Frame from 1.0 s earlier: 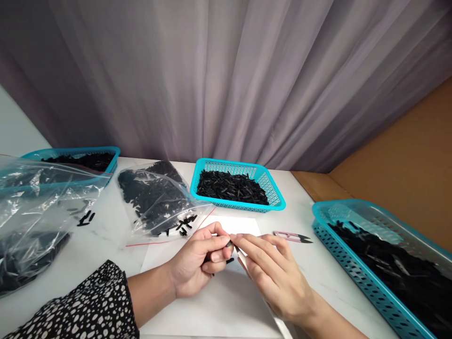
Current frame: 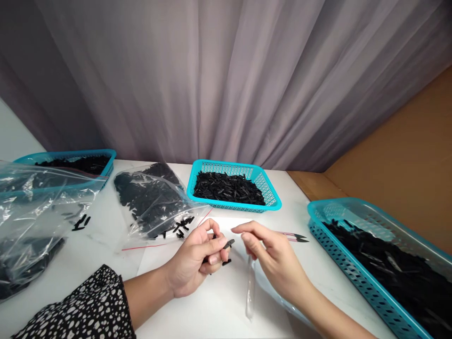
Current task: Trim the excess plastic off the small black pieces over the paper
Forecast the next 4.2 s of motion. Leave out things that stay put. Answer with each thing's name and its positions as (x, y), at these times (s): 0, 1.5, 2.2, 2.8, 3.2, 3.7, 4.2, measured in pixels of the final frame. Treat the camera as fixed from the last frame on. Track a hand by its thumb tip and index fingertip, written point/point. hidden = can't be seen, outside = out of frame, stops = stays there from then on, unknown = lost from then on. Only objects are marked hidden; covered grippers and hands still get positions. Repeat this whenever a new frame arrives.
small black plastic piece: (229, 244) (224, 246) (233, 229) hidden hidden hidden hidden
small black plastic piece: hidden hidden hidden (224, 235) (228, 234) (232, 229) (236, 227)
left hand: (230, 238)/(217, 237) (232, 255)/(230, 225) (224, 236)/(228, 232) (224, 235)/(232, 227) (221, 230)/(227, 234) (220, 258)/(223, 235) (221, 225)/(228, 235)
right hand: (240, 232)/(234, 238) (228, 239)/(226, 247) (236, 229)/(230, 227) (242, 222)/(245, 238) (230, 235)/(227, 236) (234, 230)/(230, 231) (242, 222)/(245, 238)

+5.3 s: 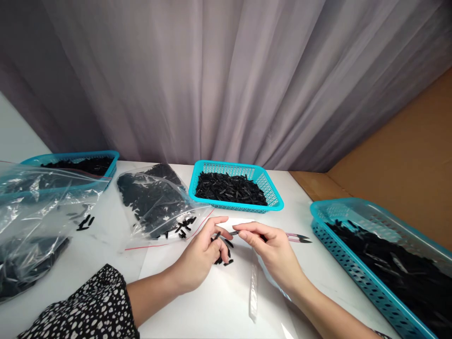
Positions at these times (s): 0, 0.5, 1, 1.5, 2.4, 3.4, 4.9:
small black plastic piece: (216, 235) (228, 232) (230, 235) (233, 233) hidden hidden hidden
small black plastic piece: hidden hidden hidden hidden (227, 236) (237, 227) (235, 232)
left hand: (227, 236)/(228, 221) (231, 232)/(220, 240) (226, 230)/(222, 237) (219, 240)/(225, 230) (230, 232)/(229, 230) (234, 238)/(224, 234) (226, 246)/(232, 245)
right hand: (238, 230)/(232, 229) (243, 224)/(239, 236) (234, 233)/(236, 236) (238, 232)/(236, 237) (233, 237)/(228, 231) (243, 223)/(245, 237) (238, 230)/(233, 229)

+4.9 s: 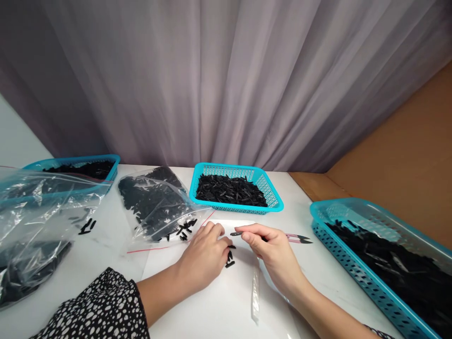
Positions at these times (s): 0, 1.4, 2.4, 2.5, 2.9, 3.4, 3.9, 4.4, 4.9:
small black plastic piece: hidden hidden (226, 235) (227, 236) (230, 238) (236, 231) (247, 229) hidden hidden
small black plastic piece: hidden hidden hidden hidden hidden hidden (231, 244) (231, 239) (236, 231)
left hand: (227, 248)/(233, 246) (234, 240)/(224, 236) (225, 229)/(220, 231) (227, 228)/(220, 231) (227, 234)/(220, 236) (232, 260)/(234, 260) (231, 243)/(228, 249) (226, 238)/(222, 231) (231, 271)/(230, 264)
right hand: (239, 232)/(234, 231) (232, 236)/(232, 244) (241, 229)/(236, 228) (247, 224)/(246, 234) (231, 235)/(234, 248) (239, 232)/(234, 229) (249, 226)/(247, 233) (232, 232)/(235, 244) (240, 231)/(235, 230)

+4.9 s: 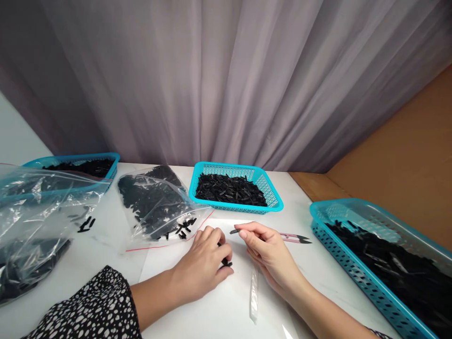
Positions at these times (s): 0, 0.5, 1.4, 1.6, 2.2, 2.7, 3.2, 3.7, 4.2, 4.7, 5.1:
small black plastic piece: hidden (229, 238) (232, 233) (233, 232) (237, 232) hidden hidden hidden hidden hidden hidden
small black plastic piece: hidden hidden hidden hidden hidden (229, 235) (237, 229) (237, 228) hidden hidden hidden
small black plastic piece: hidden hidden hidden hidden hidden hidden hidden hidden (224, 230) (232, 239) (235, 230)
left hand: (230, 270)/(229, 263) (229, 240)/(229, 240) (221, 242)/(230, 242) (230, 263)/(226, 252) (228, 245)/(229, 251) (229, 235)/(230, 228) (230, 261)/(226, 252) (228, 268)/(227, 266) (223, 231)/(225, 227) (226, 237)/(223, 227) (224, 243)/(229, 236)
right hand: (240, 230)/(234, 230) (247, 225)/(250, 240) (235, 231)/(230, 235) (236, 231)/(231, 232) (241, 229)/(239, 232) (236, 227)/(234, 244) (240, 229)/(235, 229) (241, 229)/(236, 226) (250, 223)/(254, 240) (236, 230)/(237, 245) (238, 228)/(235, 235)

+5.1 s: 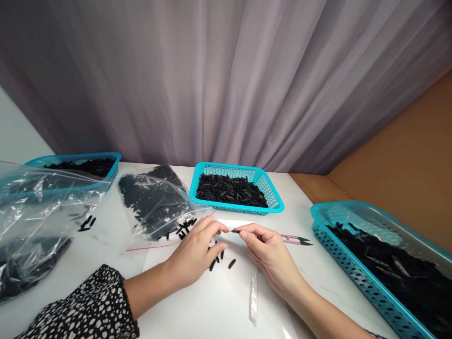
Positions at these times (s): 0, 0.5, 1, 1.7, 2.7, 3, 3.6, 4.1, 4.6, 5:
small black plastic piece: hidden (225, 255) (227, 232) (236, 228) hidden hidden hidden hidden hidden hidden
small black plastic piece: hidden hidden hidden hidden (227, 235) (229, 235) (235, 228) (236, 227) hidden hidden
small black plastic piece: hidden hidden hidden hidden hidden hidden hidden (225, 248) (232, 235) (232, 236)
left hand: (224, 243)/(229, 236) (221, 256)/(222, 258) (224, 232)/(224, 232) (212, 269)/(209, 253) (227, 234)/(226, 234) (226, 234)/(223, 231) (216, 269)/(215, 257) (224, 251)/(221, 252) (225, 235)/(229, 237) (225, 236)/(228, 239)
right hand: (238, 229)/(235, 235) (243, 225)/(239, 225) (238, 225)/(240, 245) (239, 227)/(238, 232) (248, 219)/(256, 242) (233, 234)/(232, 242) (239, 227)/(240, 234) (240, 229)/(236, 228) (236, 234)/(235, 234) (236, 236)/(237, 241)

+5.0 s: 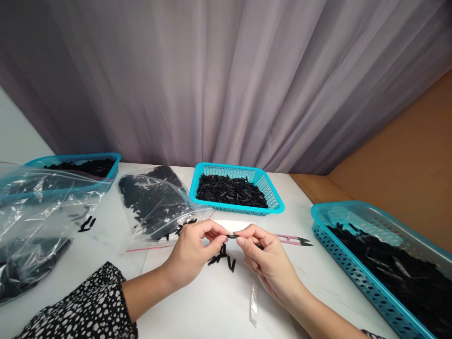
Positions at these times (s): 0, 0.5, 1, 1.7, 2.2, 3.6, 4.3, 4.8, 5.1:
white-handled craft knife: (254, 294) (254, 294) (254, 294) (254, 294) (254, 294) (254, 294) (264, 292) (301, 281) (284, 273)
small black plastic piece: hidden hidden hidden (234, 236) (232, 238) (227, 235) stops
left hand: (225, 236)/(228, 239) (224, 258)/(217, 255) (217, 255)/(217, 256) (233, 240)/(230, 243) (231, 238)/(225, 243) (229, 233)/(223, 235) (227, 234)/(222, 234) (229, 235)/(223, 237) (225, 232)/(222, 235)
right hand: (237, 236)/(238, 241) (243, 227)/(249, 239) (241, 229)/(242, 234) (241, 234)/(238, 235) (237, 239)/(240, 244) (234, 214)/(231, 227) (266, 263)/(265, 280) (259, 252)/(254, 255) (246, 241)/(245, 240)

